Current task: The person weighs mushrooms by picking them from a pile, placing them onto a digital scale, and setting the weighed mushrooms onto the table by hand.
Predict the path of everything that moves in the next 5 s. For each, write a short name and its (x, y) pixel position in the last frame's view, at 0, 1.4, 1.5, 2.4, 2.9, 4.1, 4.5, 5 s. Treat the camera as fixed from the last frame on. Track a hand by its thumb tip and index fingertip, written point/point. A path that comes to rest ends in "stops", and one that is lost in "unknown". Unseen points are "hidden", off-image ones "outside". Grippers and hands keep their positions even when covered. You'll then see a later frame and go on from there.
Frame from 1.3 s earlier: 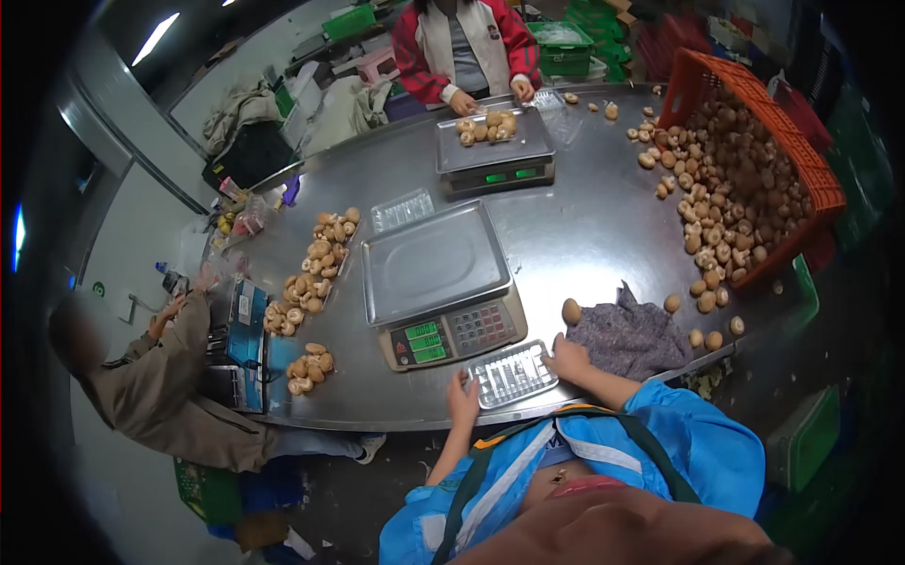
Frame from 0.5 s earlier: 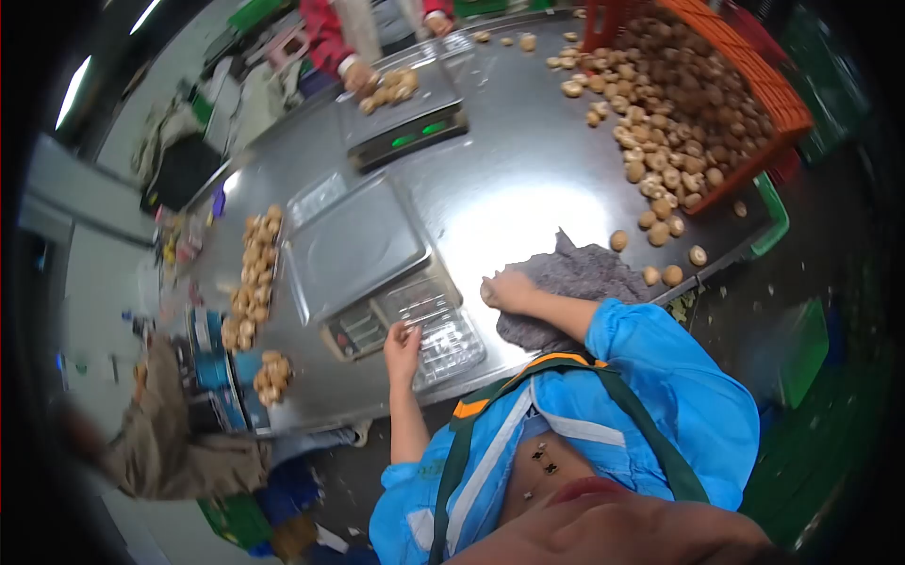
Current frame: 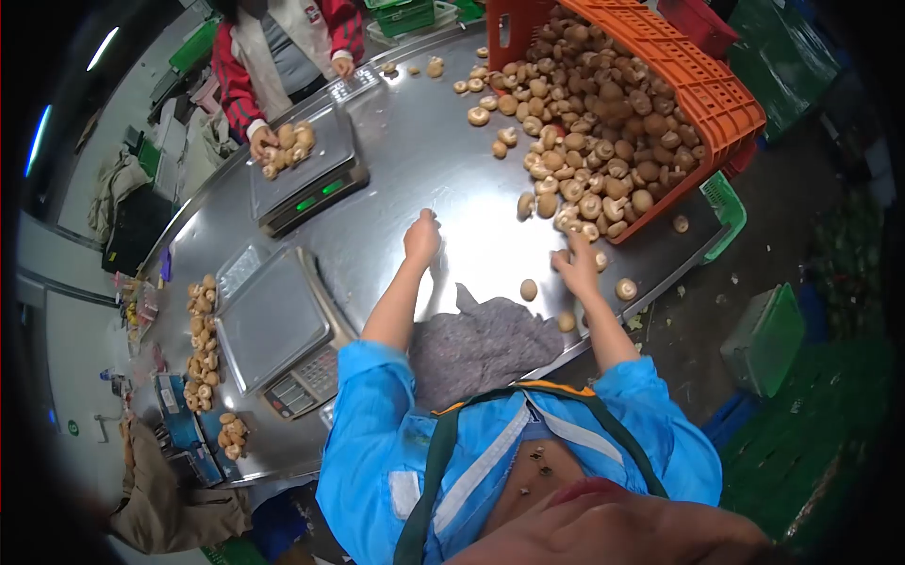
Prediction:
clear plastic mushroom tray: (460, 243) (342, 286) (301, 305) (250, 345) (261, 336) (259, 456) (246, 459) (230, 450)
clear plastic mushroom tray: (232, 435) (232, 435) (232, 435) (232, 435) (232, 435) (223, 445) (212, 439) (196, 452)
left hand: (430, 224)/(429, 215) (323, 299)/(343, 271) (287, 321)/(305, 292) (215, 383)/(215, 375) (252, 334)/(240, 327) (239, 448)/(219, 436) (225, 451)/(212, 435) (196, 471)/(189, 464)
right hand: (556, 255)/(567, 229) (323, 271)/(327, 232) (280, 298)/(282, 267) (346, 328)/(347, 332) (268, 333)/(282, 300) (279, 449)/(271, 429) (264, 455)/(258, 433) (256, 450)/(256, 445)

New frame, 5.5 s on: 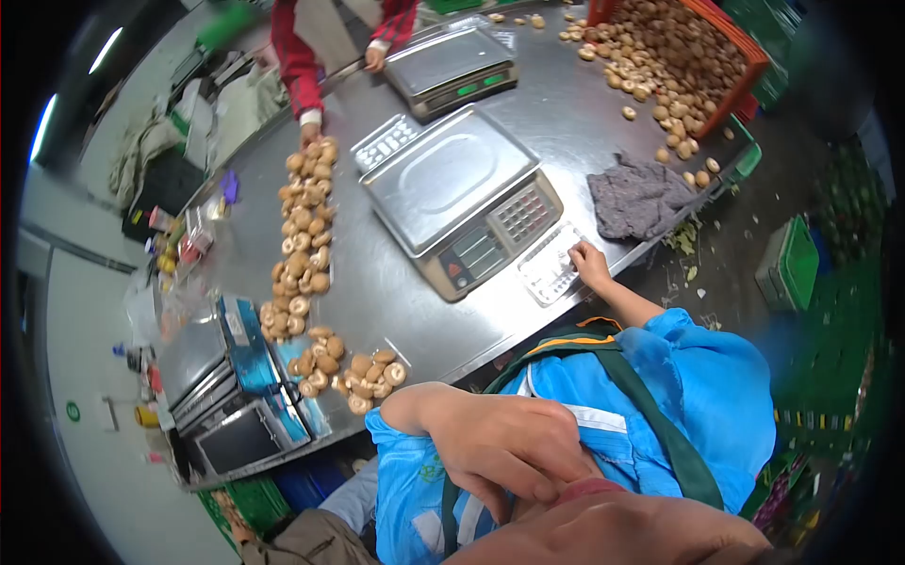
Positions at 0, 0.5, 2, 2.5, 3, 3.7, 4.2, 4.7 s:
orange plastic crate: (686, 56) (686, 56) (703, 38) (701, 31) (693, 29) (667, 23) stops
clear plastic mushroom tray: (554, 264) (554, 264) (554, 264) (554, 264) (554, 264) (554, 264) (539, 274) (534, 286)
left hand: (492, 519)/(548, 496) (718, 337)/(752, 308) (733, 108)/(722, 93) (708, 103)/(706, 97) (700, 100)/(700, 97) (617, 210)/(611, 208) (538, 275)/(526, 271) (557, 126)/(547, 115)
right hand: (571, 251)/(573, 255) (669, 159)/(671, 158) (759, 87)/(750, 86) (751, 86)/(749, 83) (742, 69)/(734, 65) (681, 137)/(678, 141) (547, 165)/(551, 149) (540, 141)/(543, 141)

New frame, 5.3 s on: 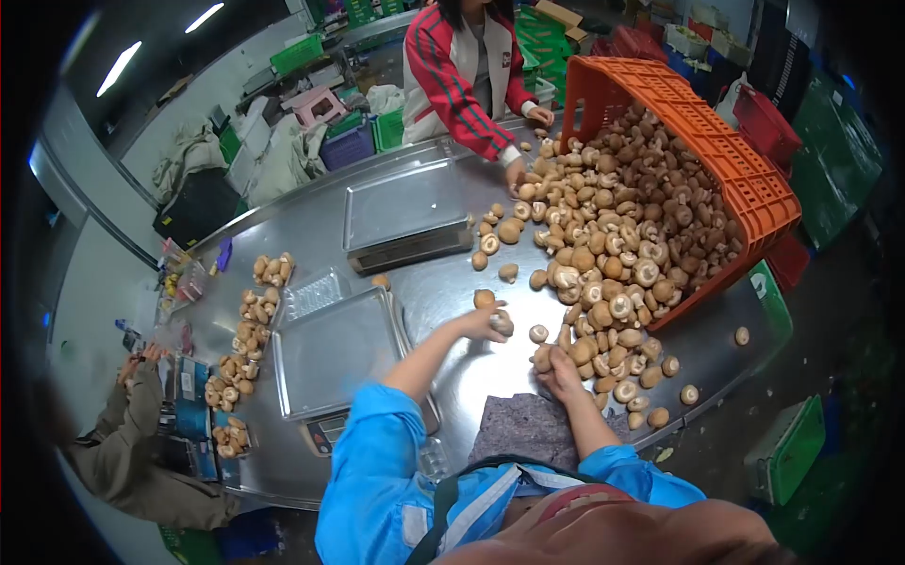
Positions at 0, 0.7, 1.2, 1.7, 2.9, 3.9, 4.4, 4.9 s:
clear plastic mushroom tray: (433, 456) (433, 456) (428, 458) (461, 317) (538, 302) (350, 353) (335, 358) (338, 356)
brown mushroom: hidden hidden hidden hidden hidden hidden (326, 367) (356, 452)
left hand: (501, 342)/(505, 304) (352, 473)/(336, 461) (363, 468)/(353, 447) (428, 324)/(428, 315) (521, 287)/(538, 285) (312, 393)/(340, 388) (304, 402)/(282, 382) (368, 471)/(342, 435)
right hand: (552, 348)/(540, 352) (441, 461)/(456, 453) (442, 456)/(454, 454) (567, 415)/(573, 401) (636, 378)/(638, 367) (327, 355)/(327, 337) (324, 365)/(325, 353) (360, 452)/(364, 437)

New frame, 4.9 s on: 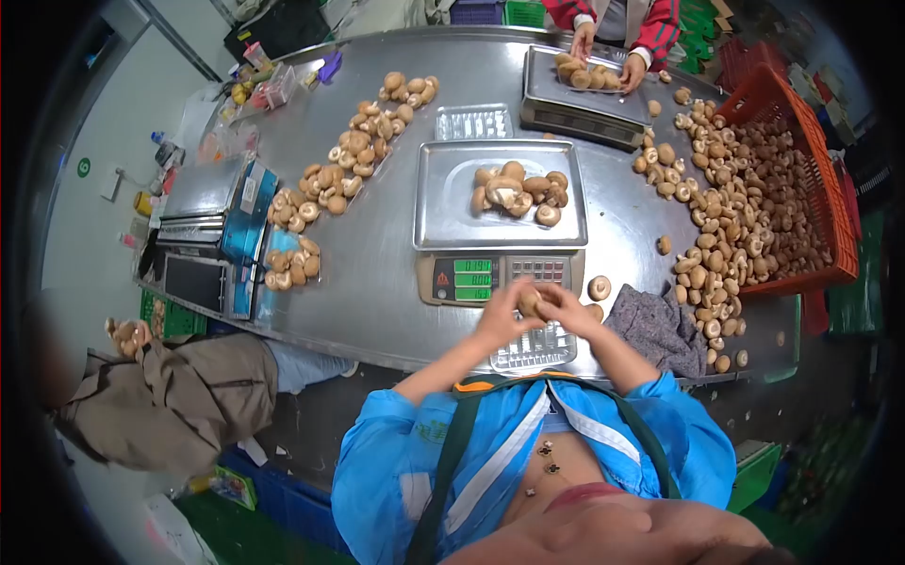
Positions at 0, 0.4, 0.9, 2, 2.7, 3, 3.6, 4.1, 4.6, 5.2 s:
clear plastic mushroom tray: (519, 194) (519, 194) (519, 194) (461, 185) (366, 239) stops
clear plastic mushroom tray: (534, 346) (534, 346) (534, 346) (534, 346) (534, 346) (534, 346) (539, 342) (543, 341) (553, 281) (661, 258)
brown mushroom: (530, 301) (646, 272) (564, 192) hidden hidden hidden hidden hidden hidden hidden
left hand: (542, 326)/(527, 277) (555, 376)/(567, 343) (581, 369)/(588, 349) (445, 200)/(408, 177) (349, 244)/(328, 226) (340, 256)/(337, 248) (528, 331)/(530, 324) (535, 332)/(532, 313) (555, 301)/(557, 283) (668, 241)/(669, 229)
right hand: (538, 302)/(533, 286) (646, 274)/(652, 267) (563, 197)/(571, 181) (475, 195)/(507, 166) (375, 250)/(397, 217) (484, 293)/(485, 294) (573, 344)/(584, 348) (582, 340)/(588, 343) (602, 307)/(602, 285) (729, 287)/(746, 282)

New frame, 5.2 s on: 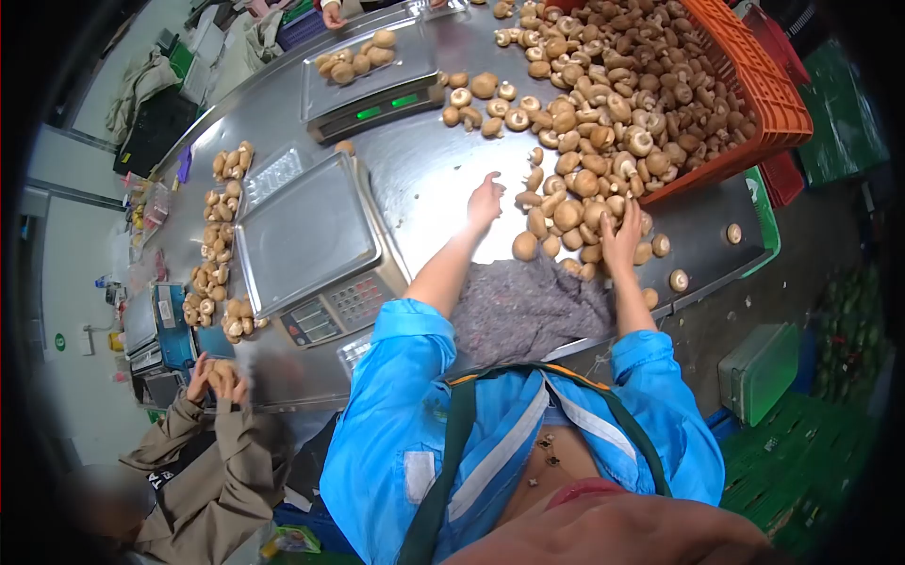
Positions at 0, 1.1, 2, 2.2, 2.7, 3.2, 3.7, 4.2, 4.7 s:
clear plastic mushroom tray: (505, 212) (338, 225) (291, 245) (291, 245) (291, 245) (291, 245) (291, 245) (280, 248) (225, 376)
brown mushroom: hidden hidden (348, 195) (404, 244) (333, 213) (294, 232) (294, 232) hidden hidden
left hand: (499, 192)/(499, 176) (317, 244)/(341, 217) (329, 361)/(337, 344) (349, 374)/(356, 357) (371, 382)/(379, 365) (337, 358)/(339, 343) (223, 286)/(220, 275) (265, 262)/(243, 244) (213, 385)/(202, 380)
right hand: (602, 215)/(628, 198) (337, 217)/(339, 173) (345, 187)/(331, 182) (409, 238)/(396, 229) (324, 219)/(330, 200) (327, 214)/(328, 216) (332, 228)/(342, 203) (284, 238)/(305, 207) (217, 373)/(220, 352)

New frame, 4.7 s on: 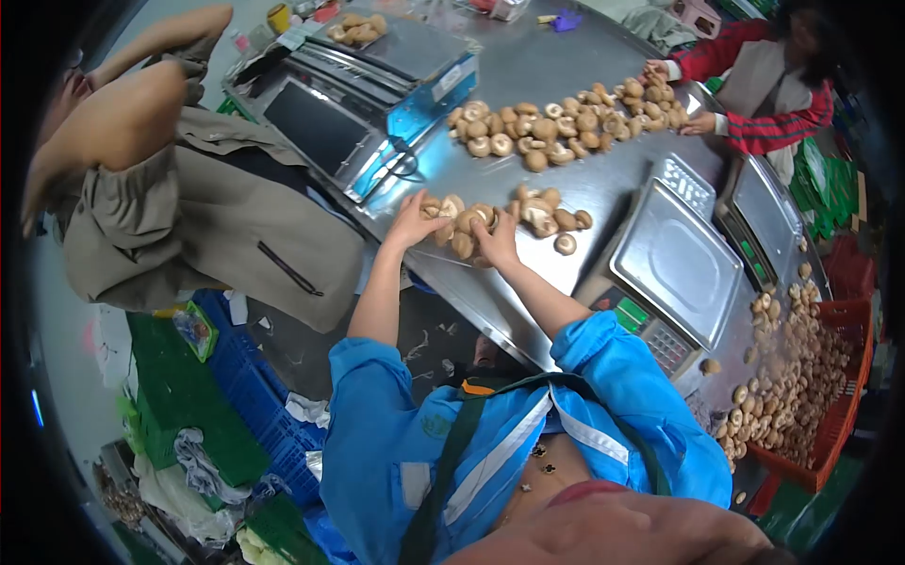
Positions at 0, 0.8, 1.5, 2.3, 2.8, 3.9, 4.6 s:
clear plastic mushroom tray: (460, 226) (433, 219) stops
clear plastic mushroom tray: (614, 391) (620, 393) (622, 398) (622, 398) (617, 386) (729, 401) (754, 400)
brown mushroom: (710, 366) (710, 366) (702, 372) (712, 396) (703, 404) (703, 404) hidden
left hand: (449, 223)/(421, 190) (583, 344)/(586, 342) (635, 425)/(637, 419) (608, 409)/(611, 402) (604, 373)/(606, 360) (735, 390)/(745, 376) (752, 389)/(750, 398)
right hand: (473, 222)/(496, 208) (666, 395)/(652, 402) (699, 376)/(711, 366) (691, 401)/(698, 394) (650, 401)/(649, 407) (738, 463)/(736, 467) (769, 434)/(777, 432)

